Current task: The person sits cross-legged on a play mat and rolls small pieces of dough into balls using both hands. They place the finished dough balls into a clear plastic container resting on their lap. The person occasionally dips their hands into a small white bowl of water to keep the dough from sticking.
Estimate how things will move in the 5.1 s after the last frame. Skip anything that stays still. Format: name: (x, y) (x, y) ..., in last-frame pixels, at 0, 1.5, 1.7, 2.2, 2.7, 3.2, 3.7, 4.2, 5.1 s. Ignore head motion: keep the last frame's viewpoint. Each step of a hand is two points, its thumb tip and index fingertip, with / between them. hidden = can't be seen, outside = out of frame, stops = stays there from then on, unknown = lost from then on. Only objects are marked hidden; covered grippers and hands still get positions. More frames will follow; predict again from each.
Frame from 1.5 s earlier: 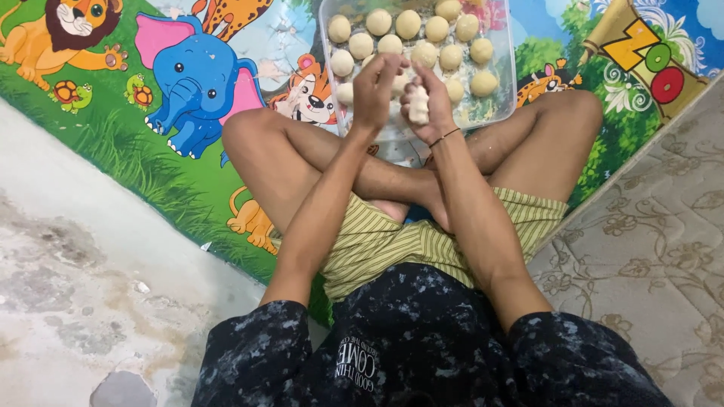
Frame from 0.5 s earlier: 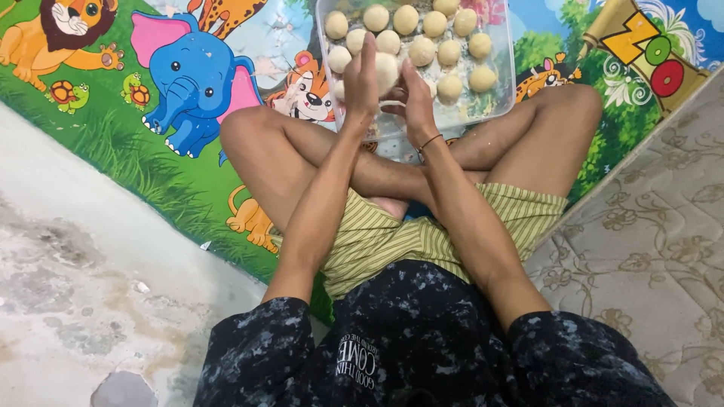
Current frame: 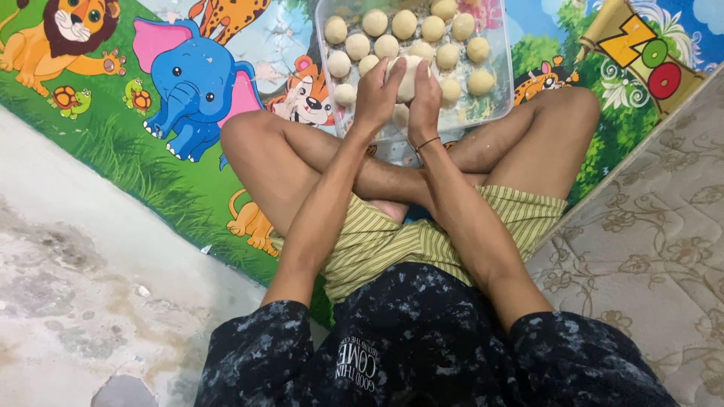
piece of pale dough: (407, 77) (414, 68) (408, 63) (410, 68) (411, 83) (407, 82) (416, 78) (422, 75) (408, 79)
left hand: (404, 58)/(396, 82) (400, 58)/(395, 77) (407, 61)/(412, 75) (399, 57)/(408, 58) (405, 59)/(403, 96) (418, 74)/(398, 94) (422, 77)/(415, 79) (412, 90)/(404, 68) (411, 65)/(414, 62)
right hand: (425, 61)/(406, 65) (415, 65)/(409, 64) (421, 63)/(407, 65) (434, 61)/(413, 82) (437, 63)/(413, 75) (421, 61)/(413, 75) (413, 66)/(415, 70) (430, 62)/(427, 62) (415, 67)/(407, 64)

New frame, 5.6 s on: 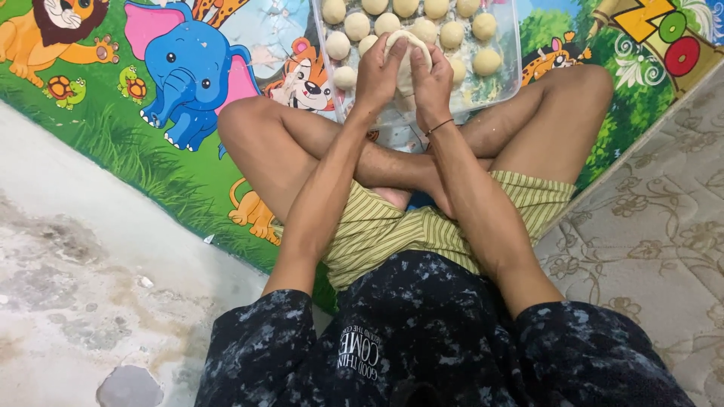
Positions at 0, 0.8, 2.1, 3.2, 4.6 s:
piece of pale dough: (407, 59) (405, 67) (389, 51) (396, 57) (392, 44)
left hand: (405, 37)/(409, 45) (394, 35)/(394, 59) (377, 25)/(386, 27) (397, 32)/(405, 21) (403, 39)/(398, 40)
right hand: (415, 47)/(410, 41) (424, 42)/(415, 48) (396, 70)/(397, 48) (412, 45)/(399, 56) (402, 61)/(397, 60)

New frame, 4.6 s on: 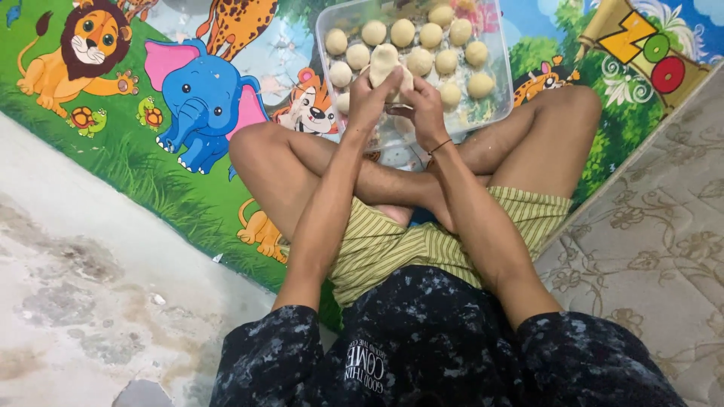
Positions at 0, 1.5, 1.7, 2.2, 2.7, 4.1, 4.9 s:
piece of pale dough: (390, 72) (409, 72) (411, 73) (414, 84) (417, 74) (426, 88) (420, 88)
left hand: (400, 68)/(396, 69) (414, 75)/(407, 72) (409, 73)/(407, 75) (415, 88)/(408, 87) (413, 84)/(403, 81) (416, 86)/(416, 107) (407, 79)/(407, 98)
right hand: (401, 87)/(396, 87) (416, 68)/(411, 65) (421, 69)/(416, 65) (427, 72)/(424, 74) (432, 68)/(431, 66) (425, 68)/(422, 67) (425, 67)/(417, 71)

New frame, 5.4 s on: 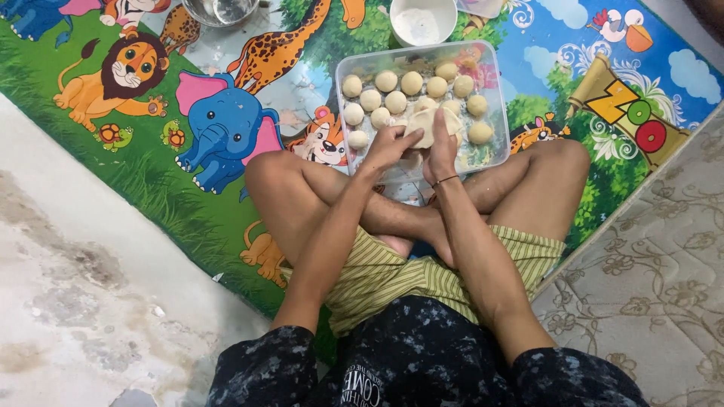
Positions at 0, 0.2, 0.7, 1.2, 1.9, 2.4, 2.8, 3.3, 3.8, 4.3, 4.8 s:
left hand: (422, 132)/(418, 137) (418, 130)/(414, 132) (426, 129)/(419, 149) (426, 128)/(418, 155) (419, 124)/(411, 151) (435, 130)/(416, 136) (420, 120)/(402, 94) (426, 122)/(412, 97) (433, 123)/(415, 94) (440, 134)/(415, 95) (450, 147)/(430, 98)
right hand: (440, 113)/(429, 112) (430, 114)/(428, 116) (443, 114)/(436, 117) (442, 115)/(432, 121) (421, 114)/(423, 115) (433, 119)/(434, 119) (423, 118)/(423, 108) (424, 120)/(419, 112) (428, 120)/(418, 108) (437, 124)/(416, 115) (450, 111)/(416, 102)

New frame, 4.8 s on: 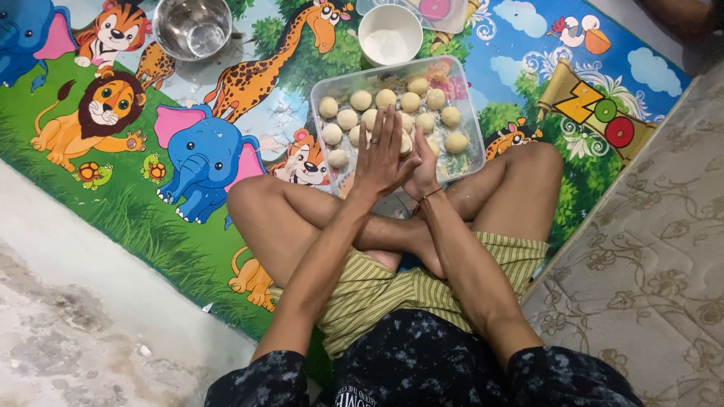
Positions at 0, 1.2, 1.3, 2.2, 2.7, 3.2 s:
piece of pale dough: (404, 142) (394, 143) (394, 142) (386, 140) (378, 139) (379, 142)
left hand: (425, 159)/(401, 114) (389, 130)/(387, 127) (386, 128)/(386, 128) (375, 123)/(382, 121) (358, 119)/(376, 121) (378, 127)/(378, 129)
right hand: (421, 125)/(388, 118) (401, 134)/(400, 131) (401, 135)/(400, 131) (395, 134)/(396, 127) (388, 138)/(387, 132) (390, 138)/(385, 133)

